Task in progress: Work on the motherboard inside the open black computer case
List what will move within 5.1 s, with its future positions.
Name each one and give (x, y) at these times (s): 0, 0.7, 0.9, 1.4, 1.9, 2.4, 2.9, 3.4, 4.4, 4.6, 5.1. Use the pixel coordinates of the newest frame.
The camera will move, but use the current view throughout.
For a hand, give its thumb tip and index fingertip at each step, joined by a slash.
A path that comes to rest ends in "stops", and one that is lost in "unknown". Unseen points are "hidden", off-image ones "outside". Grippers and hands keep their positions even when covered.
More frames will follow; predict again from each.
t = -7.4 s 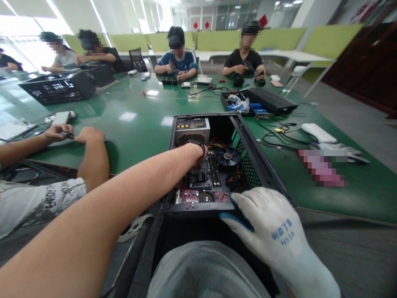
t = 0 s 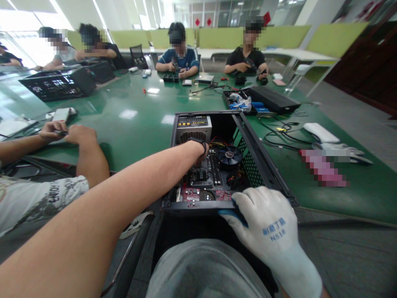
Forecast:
open black computer case: (218, 163) (218, 164) (218, 164) (212, 137) (205, 105) (208, 111) (215, 146) (218, 163) stops
left hand: (201, 168)/(198, 158) (205, 167)/(202, 160) (210, 167)/(208, 159) (208, 103)/(203, 108) (193, 106)/(191, 111) (187, 109)/(184, 106) (206, 143)/(205, 137) (195, 167)/(199, 156) (200, 168)/(200, 154) (200, 167)/(200, 154) (196, 165)/(199, 154)
right hand: (224, 210)/(236, 204) (223, 213)/(235, 202) (223, 210)/(236, 204) (216, 155)/(228, 151) (208, 114)/(212, 107) (206, 123)/(213, 117) (217, 176)/(224, 171) (222, 210)/(228, 204) stops

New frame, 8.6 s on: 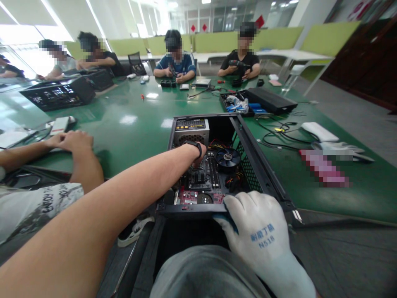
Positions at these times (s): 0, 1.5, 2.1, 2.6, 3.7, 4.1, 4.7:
open black computer case: (216, 168) (216, 167) (217, 168) (217, 167) (206, 110) (209, 119) (217, 165)
right hand: (223, 213)/(227, 206) (223, 214)/(228, 207) (223, 214)/(227, 205) (222, 207)/(230, 201) (209, 116)/(213, 109) (207, 130)/(215, 125) (223, 204)/(231, 197)

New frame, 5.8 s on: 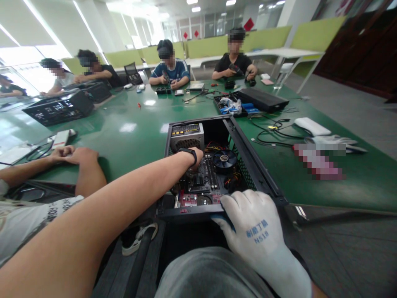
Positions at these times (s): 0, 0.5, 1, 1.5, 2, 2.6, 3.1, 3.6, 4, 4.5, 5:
open black computer case: (213, 171) (213, 170) (212, 170) (212, 169) (212, 169) (212, 169) (212, 169) (212, 169) (202, 142) (195, 113) (195, 116)
left hand: (196, 173)/(197, 165) (193, 172)/(196, 163) (193, 172)/(196, 163) (193, 172)/(194, 163) (193, 172)/(195, 163) (193, 173)/(195, 164) (194, 174)/(195, 166) (210, 156)/(203, 152) (191, 116)/(192, 119) (181, 134)/(181, 142) (175, 138)/(177, 140)
right hand: (218, 214)/(226, 208) (218, 215)/(224, 206) (219, 214)/(225, 206) (220, 214)/(225, 206) (219, 215)/(226, 206) (219, 213)/(225, 205) (220, 214)/(225, 206) (220, 211)/(226, 205) (207, 157)/(215, 151) (198, 119)/(202, 112) (197, 123)/(203, 117)

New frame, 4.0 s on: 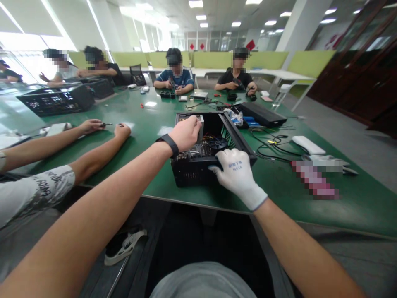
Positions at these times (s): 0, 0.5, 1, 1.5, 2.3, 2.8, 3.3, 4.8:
open black computer case: (208, 151) (200, 121) (201, 124) (209, 154) (216, 180) stops
left hand: (201, 124)/(200, 127) (188, 141)/(187, 148) (181, 144)/(183, 146) (200, 148)/(197, 139) (196, 183)/(199, 171) (194, 182)/(198, 172) stops
right hand: (211, 166)/(219, 160) (202, 127)/(207, 121) (202, 130)/(208, 125) (211, 177)/(219, 171) (224, 228)/(230, 223) stops

